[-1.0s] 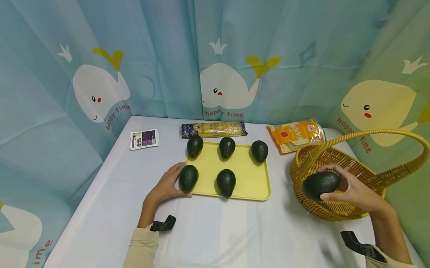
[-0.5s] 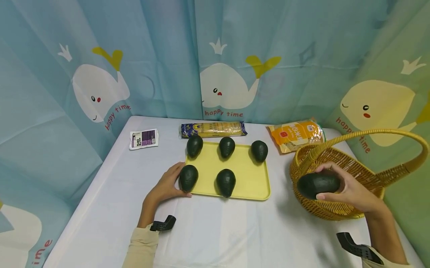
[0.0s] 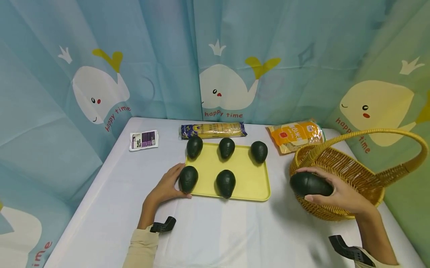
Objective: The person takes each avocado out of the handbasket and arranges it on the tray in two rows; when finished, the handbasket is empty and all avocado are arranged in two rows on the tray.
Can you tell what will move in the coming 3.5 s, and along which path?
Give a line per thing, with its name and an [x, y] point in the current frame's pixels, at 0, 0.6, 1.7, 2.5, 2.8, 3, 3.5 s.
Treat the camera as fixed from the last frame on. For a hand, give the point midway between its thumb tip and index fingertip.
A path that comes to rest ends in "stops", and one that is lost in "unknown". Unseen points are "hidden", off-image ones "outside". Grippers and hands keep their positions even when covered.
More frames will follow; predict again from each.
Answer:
dark green avocado: [311, 185] [289, 190] [265, 183] stops
right hand: [311, 184] [293, 188] [270, 174] stops

